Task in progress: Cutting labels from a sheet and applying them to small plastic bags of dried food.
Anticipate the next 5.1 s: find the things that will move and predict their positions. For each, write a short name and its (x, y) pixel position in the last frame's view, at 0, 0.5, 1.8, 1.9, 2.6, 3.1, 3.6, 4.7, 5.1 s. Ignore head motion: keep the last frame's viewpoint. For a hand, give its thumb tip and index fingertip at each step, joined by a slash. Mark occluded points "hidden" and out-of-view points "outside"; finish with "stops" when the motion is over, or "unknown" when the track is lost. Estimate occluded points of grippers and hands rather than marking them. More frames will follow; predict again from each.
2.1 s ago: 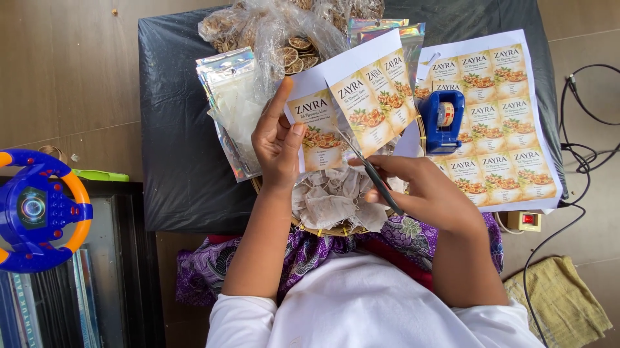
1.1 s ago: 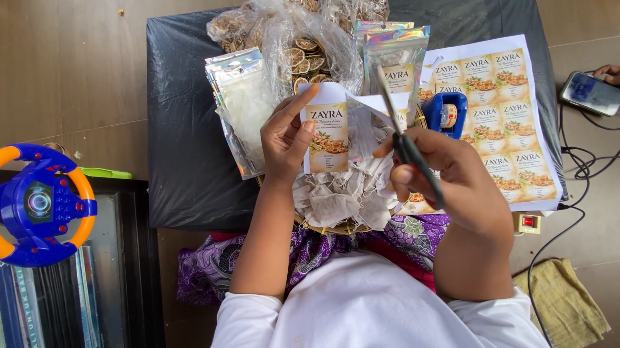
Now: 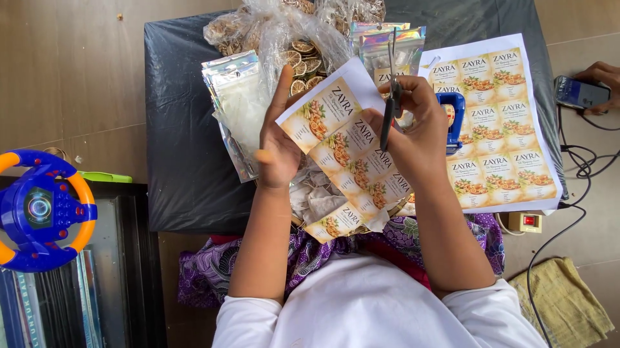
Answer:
red and black scissors: (392, 97) (362, 116) (375, 164) (371, 161) (356, 173) (360, 173) (362, 171) stops
strip of printed ZAYRA labels: (356, 159) (356, 176) (342, 170) (344, 171) (343, 164) (350, 164) (379, 162) (387, 160) (389, 158)
single ZAYRA label: (320, 113) (311, 125) (303, 120) (300, 120) (294, 128) (295, 126) (306, 135) stops
left hand: (256, 162)/(290, 65) (326, 125)/(329, 107) (328, 118)/(327, 118) (327, 116)/(328, 116) (313, 118)/(311, 105) (318, 124)/(308, 103) (325, 133)/(309, 104) (334, 132)/(316, 105) (333, 133)/(319, 108)
right hand: (363, 112)/(385, 90) (355, 131)/(368, 103) (347, 193)/(353, 170) (350, 186)/(361, 163) (345, 196)/(355, 188) (345, 195)/(353, 184) (348, 194)/(350, 182) (350, 192)/(350, 186) (350, 194)/(352, 189)

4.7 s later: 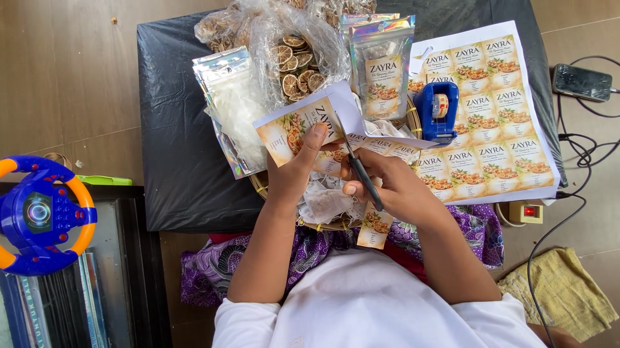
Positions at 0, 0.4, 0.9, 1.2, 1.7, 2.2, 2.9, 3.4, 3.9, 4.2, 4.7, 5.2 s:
strip of printed ZAYRA labels: (378, 152) (380, 149) (379, 148) (382, 148) (384, 148) (387, 147) (387, 145) stops
left hand: (324, 125)/(305, 99) (323, 125)/(308, 101) (323, 125)/(309, 101) (331, 127)/(313, 105) (336, 129)/(316, 105) (333, 132)/(313, 107) (332, 131)/(310, 108) (333, 135)/(311, 113) (332, 133)/(308, 111) (333, 132)/(311, 113) (334, 129)/(304, 109) (338, 124)/(299, 110)

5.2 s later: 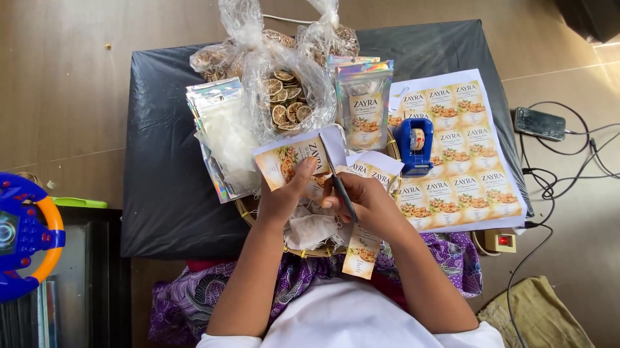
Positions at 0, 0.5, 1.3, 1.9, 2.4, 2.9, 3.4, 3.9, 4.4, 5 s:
red and black scissors: (336, 179) (341, 178) (346, 184) (349, 185) (348, 184) (348, 184) (347, 182) (348, 181) stops
single ZAYRA label: (292, 162) (285, 140) (278, 124) (300, 130) (305, 135) (302, 136) (301, 134) (307, 135) (311, 138) (317, 142)
left hand: (325, 152)/(288, 138) (300, 144)/(294, 164) (288, 139)/(288, 133) (312, 149)/(305, 147) (318, 154)/(310, 157) (316, 155)/(310, 156) (306, 149)/(306, 159) (311, 151)/(309, 163) (314, 153)/(312, 165) (319, 158)/(316, 171)
right hand: (320, 204)/(324, 201) (323, 202)/(326, 199) (330, 210)/(332, 203) (333, 214)/(339, 203) (334, 213)/(338, 203) (333, 209)/(339, 207) (332, 210)/(337, 208) (333, 209)/(337, 206) (331, 205)/(335, 203) (333, 202)/(338, 201)

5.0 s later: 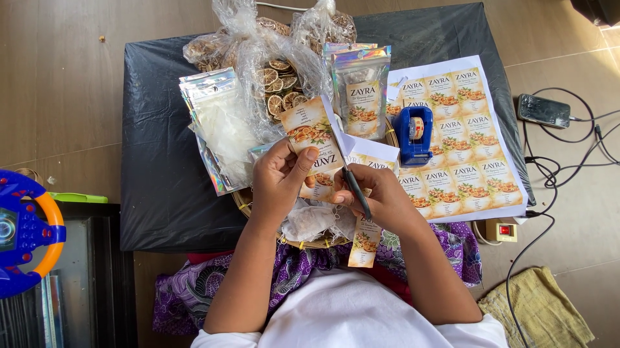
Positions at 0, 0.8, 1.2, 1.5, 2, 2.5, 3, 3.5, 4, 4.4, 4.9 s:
red and black scissors: (347, 171) (349, 171) (348, 172) (347, 172) (344, 170) (343, 170) (342, 170) (343, 169) (342, 168) (341, 164) (334, 160)
strip of printed ZAYRA labels: (364, 159) (364, 159) (364, 160) (365, 158) (364, 158) (363, 158) (362, 158) (362, 158) (362, 157) (363, 156) (345, 160)
single ZAYRA label: (312, 135) (315, 140) (314, 141) (316, 149) (313, 151) (313, 152) (313, 154) (315, 155) (315, 156) (314, 155) (240, 146)
left hand: (315, 151)/(312, 164) (320, 156)/(316, 168) (320, 151)/(315, 165) (323, 158)/(314, 171) (318, 161)/(311, 175) (314, 163)/(306, 178) (315, 164)/(306, 181) (322, 158)/(310, 179) (322, 159)/(309, 181) (319, 159)/(308, 179) (248, 159)/(246, 148)
right hand: (330, 196)/(335, 195) (330, 193)/(335, 194) (329, 193)/(334, 195) (330, 191)/(334, 192) (328, 192)/(332, 191) (326, 193)/(332, 193) (326, 194)/(332, 194) (324, 192)/(335, 195) (326, 190)/(337, 195) (326, 186)/(337, 193) (317, 185)/(329, 154)

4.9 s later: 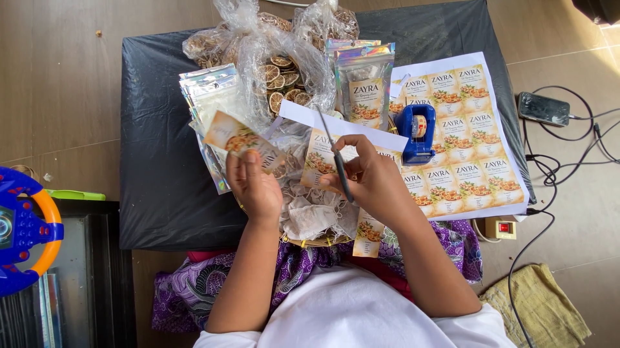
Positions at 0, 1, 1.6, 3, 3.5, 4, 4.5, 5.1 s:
red and black scissors: (338, 158) (260, 172) (255, 184) (239, 177) stops
strip of printed ZAYRA labels: (349, 157) (352, 161) (353, 158) (388, 141) (386, 146) (393, 157) (411, 149) (433, 150)
single ZAYRA label: (242, 142) (171, 155) (225, 136) (383, 187) (384, 181) (391, 196) (411, 203) (442, 192)
blue tape dispenser: (417, 133) (417, 133) (417, 133) (417, 133) (418, 122) (415, 117) (450, 108) (475, 104)
left hand: (250, 155)/(248, 145) (182, 168)/(178, 157) (231, 142)/(236, 139) (379, 184)/(358, 203) (379, 179)/(361, 197) (387, 196)/(374, 200) (409, 201)/(401, 202) (428, 188)/(429, 172)
right hand: (320, 182)/(333, 151) (266, 190)/(281, 187) (253, 173)/(263, 168) (417, 115)/(414, 108) (412, 120)/(422, 105) (403, 121)/(427, 103) (443, 104)/(467, 86) (471, 105)/(498, 75)

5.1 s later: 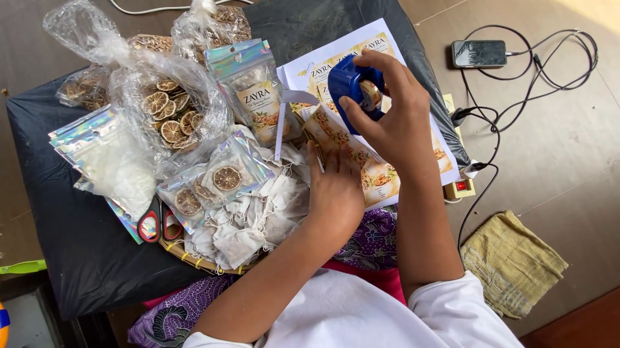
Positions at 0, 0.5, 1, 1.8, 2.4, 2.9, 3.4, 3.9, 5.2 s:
strip of printed ZAYRA labels: (345, 143) (342, 142) (350, 157) (296, 132) stops
single ZAYRA label: (368, 182) (369, 185) (364, 186) (334, 185) (258, 172) (270, 126) (229, 78) (232, 77) (256, 90)
blue tape dispenser: (358, 93) (344, 112) (330, 108) (323, 112) (325, 124) stops
clear pouch with dried citrus slices: (213, 184) (213, 184) (213, 184) (213, 184) (213, 184) (223, 180) (169, 126) (182, 129) (209, 136)
left hand: (354, 182)/(353, 164) (351, 175)/(349, 171) (353, 192)/(350, 183) (324, 186)/(321, 199) (234, 195)/(228, 195) (230, 208)/(198, 168) (190, 152)/(111, 133) (192, 146)/(127, 125) (210, 164)/(165, 124)
right hand: (346, 99)/(359, 62) (332, 122)/(335, 91) (320, 124)/(322, 92) (306, 129)/(302, 80) (263, 157)/(271, 155) (278, 130)/(283, 106) (232, 91)/(253, 70) (236, 85)/(249, 75) (255, 84)/(266, 81)

